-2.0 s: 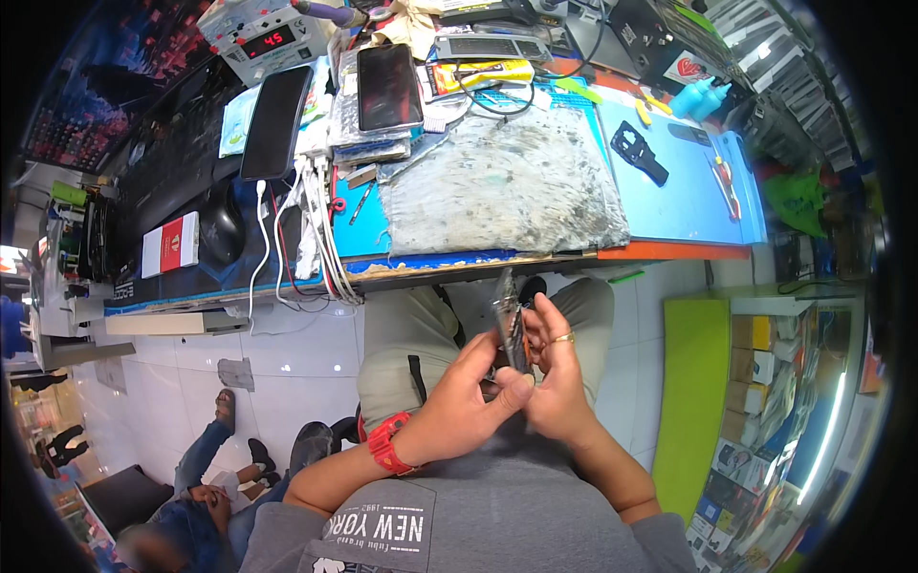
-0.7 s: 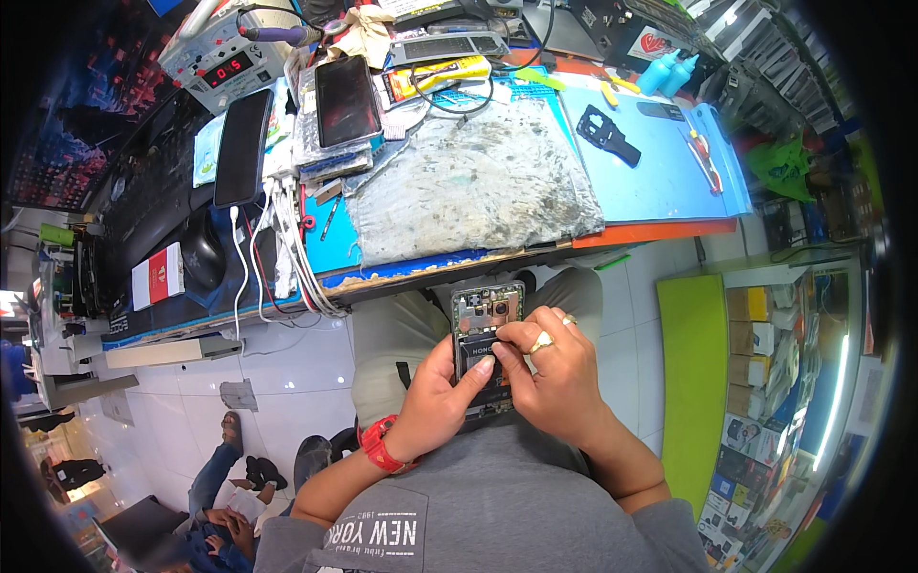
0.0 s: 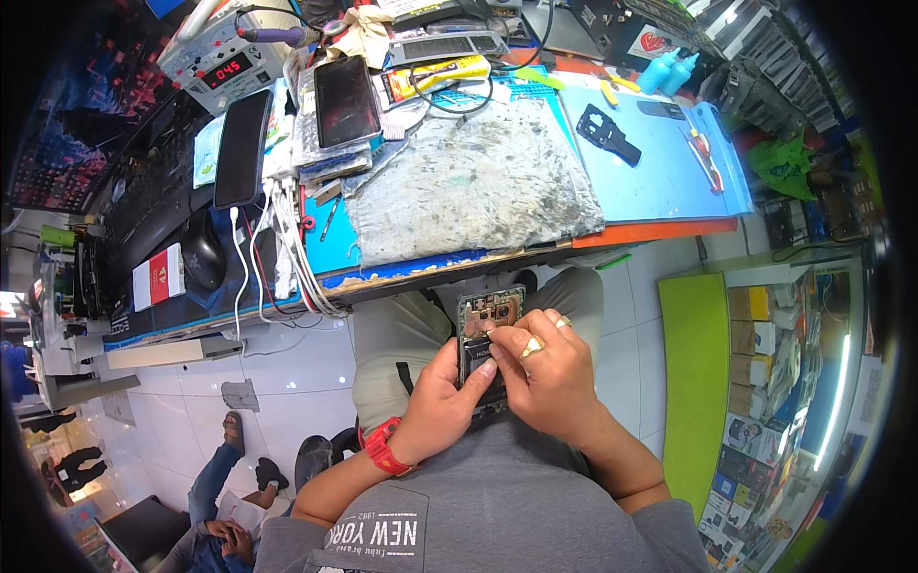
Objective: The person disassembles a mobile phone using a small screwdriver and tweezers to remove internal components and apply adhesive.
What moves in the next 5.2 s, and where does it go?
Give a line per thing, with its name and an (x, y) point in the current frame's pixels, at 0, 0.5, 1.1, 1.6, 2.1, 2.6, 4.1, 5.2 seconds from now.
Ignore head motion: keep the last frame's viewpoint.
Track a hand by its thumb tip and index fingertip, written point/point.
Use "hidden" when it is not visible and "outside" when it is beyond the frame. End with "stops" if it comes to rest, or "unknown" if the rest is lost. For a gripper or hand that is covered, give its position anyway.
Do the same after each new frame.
right hand: (503, 350)/(495, 331) (498, 352)/(504, 342) (501, 351)/(501, 332) (506, 352)/(516, 333) (507, 351)/(506, 328) (503, 355)/(510, 341) (490, 356)/(490, 341) (550, 345)/(553, 343)

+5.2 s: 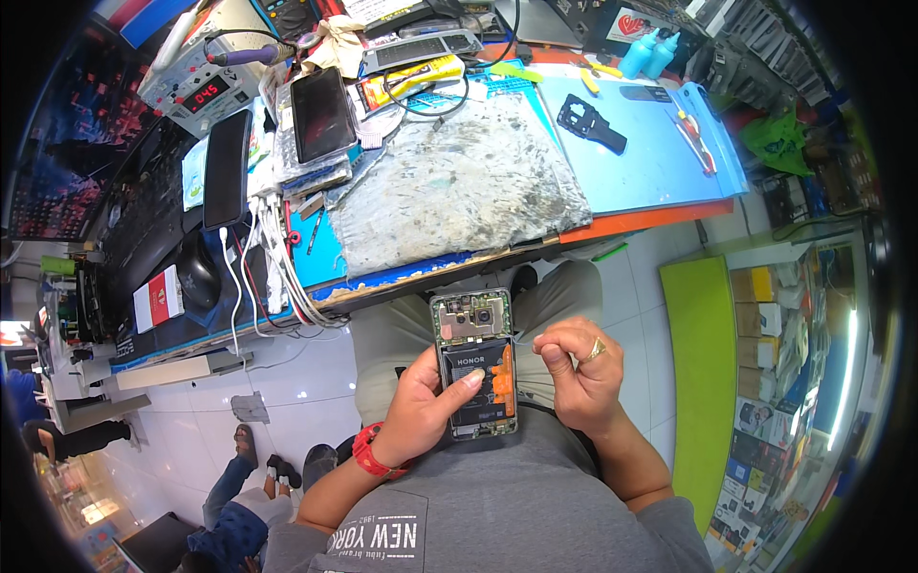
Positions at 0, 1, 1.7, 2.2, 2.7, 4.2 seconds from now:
opened Honor phone with exposed battery: (476, 365) (456, 280) (479, 257) (458, 261) (446, 263) (438, 268)
left hand: (478, 374)/(484, 347) (458, 281)/(460, 269) (84, 316)/(84, 314) (65, 335)/(57, 334) unknown
right hand: (540, 344)/(543, 342) (504, 312)/(497, 318) (512, 284)/(508, 287) (494, 292)/(486, 298) (476, 298)/(471, 303) (495, 281)/(493, 273)

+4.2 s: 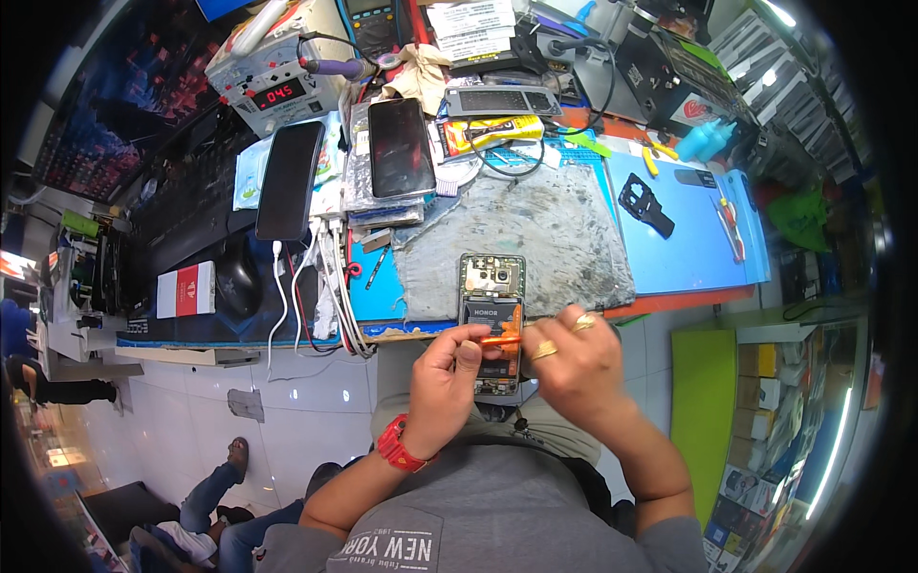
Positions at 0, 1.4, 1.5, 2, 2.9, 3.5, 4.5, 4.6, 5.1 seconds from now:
red precision screwdriver: (501, 341) (496, 255) (495, 256) (506, 240) (512, 239) (510, 241) (559, 218) (543, 222) (555, 233)
left hand: (487, 344)/(487, 333) (490, 358)/(460, 335) (491, 358)/(461, 335) (488, 363)/(464, 324) (490, 351)/(485, 325) stops
right hand: (542, 346)/(544, 340) (495, 258)/(504, 242) (499, 257)/(505, 242) (505, 246)/(521, 232) (504, 250)/(522, 228) (506, 254)/(522, 230) (560, 215)/(576, 218) (561, 230)/(570, 224) (579, 244)/(533, 195)

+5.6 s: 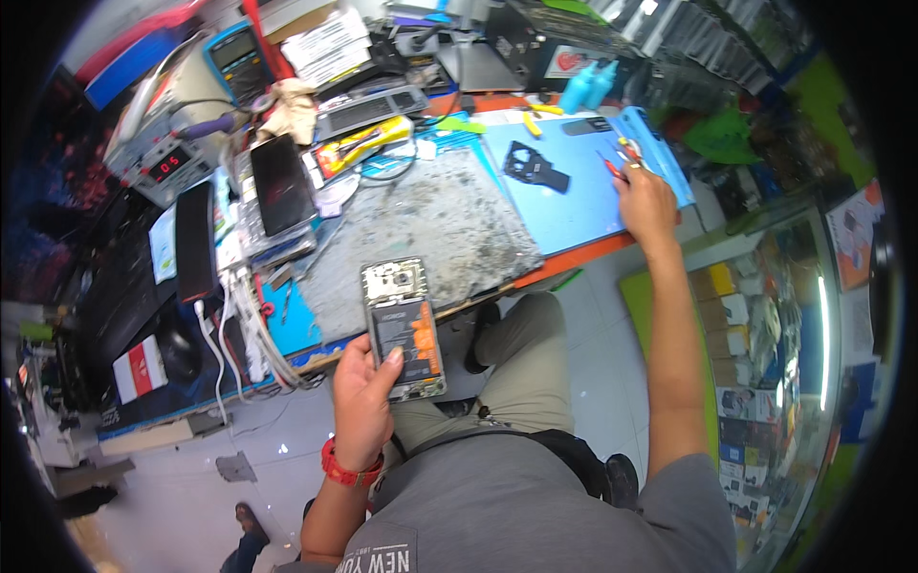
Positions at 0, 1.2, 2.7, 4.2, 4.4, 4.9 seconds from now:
opened Honor phone with exposed battery: (403, 329) (437, 378) (429, 401) (425, 413) stops
red precision screwdriver: (614, 170) (558, 201) stops
left hand: (400, 353)/(394, 331) (440, 400)/(429, 376) (416, 388)/(426, 362) (410, 396)/(422, 372) (413, 395)/(425, 372) (423, 394)/(427, 382)
right hand: (622, 184)/(629, 176) (468, 363)/(470, 345) (453, 398)/(438, 377) (630, 149)/(635, 148) (628, 149)/(633, 148) (647, 134)/(645, 130)

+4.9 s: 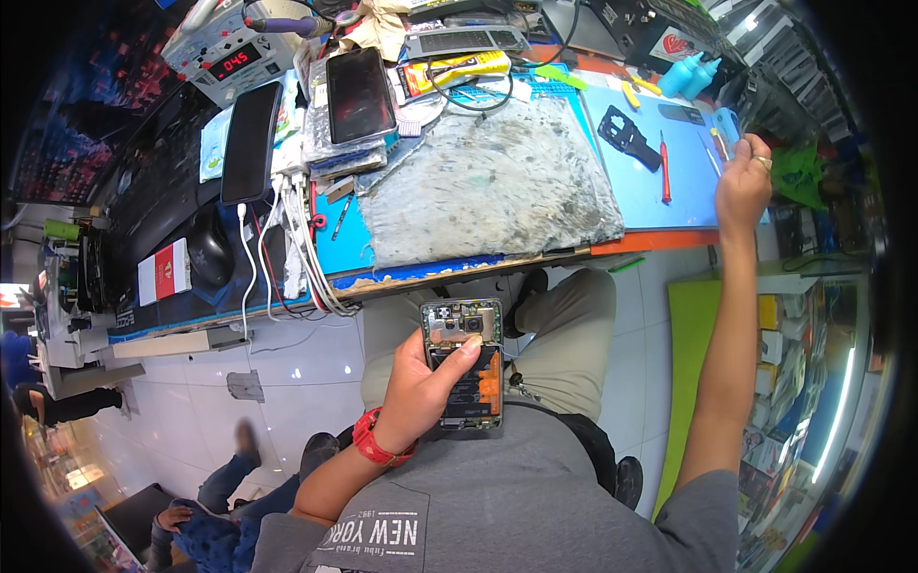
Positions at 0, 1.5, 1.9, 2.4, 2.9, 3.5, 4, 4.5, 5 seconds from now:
left hand: (471, 344)/(476, 331) (488, 358)/(479, 328) (490, 358)/(481, 330) unknown
right hand: (742, 138)/(740, 134) (547, 364)/(549, 352) (547, 359)/(552, 352) (547, 358)/(550, 351) (548, 359)/(554, 351) (550, 361)/(556, 354) (551, 363)/(557, 355) (560, 355)/(562, 342) (563, 351)/(560, 341)

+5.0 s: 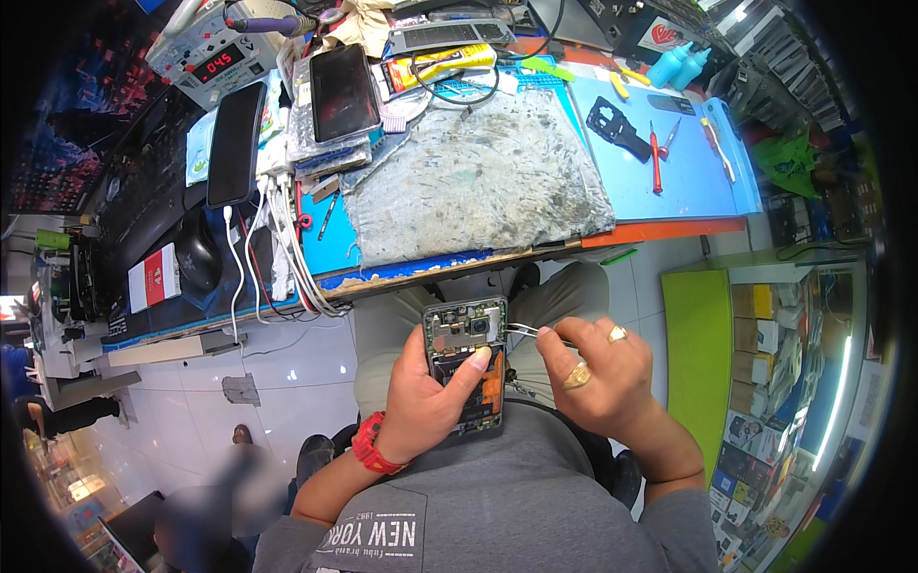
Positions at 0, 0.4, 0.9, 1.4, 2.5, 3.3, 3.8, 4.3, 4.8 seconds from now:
metal tweezers: (526, 329) (521, 328) (530, 334) (531, 337) (599, 253) (694, 168) stops
left hand: (485, 354)/(471, 329) (482, 351)/(469, 326) (491, 359)/(481, 324) (491, 365)/(482, 322) (475, 346)/(461, 310) (490, 346)/(477, 314) (492, 354)/(480, 321) (488, 359)/(476, 322) (466, 350)/(476, 317)
right hand: (556, 347)/(552, 336) (541, 346)/(543, 335) (547, 347)/(549, 341) (547, 349)/(547, 345) (612, 268)/(609, 257) (511, 316)/(521, 308) (511, 312)/(518, 317) stops

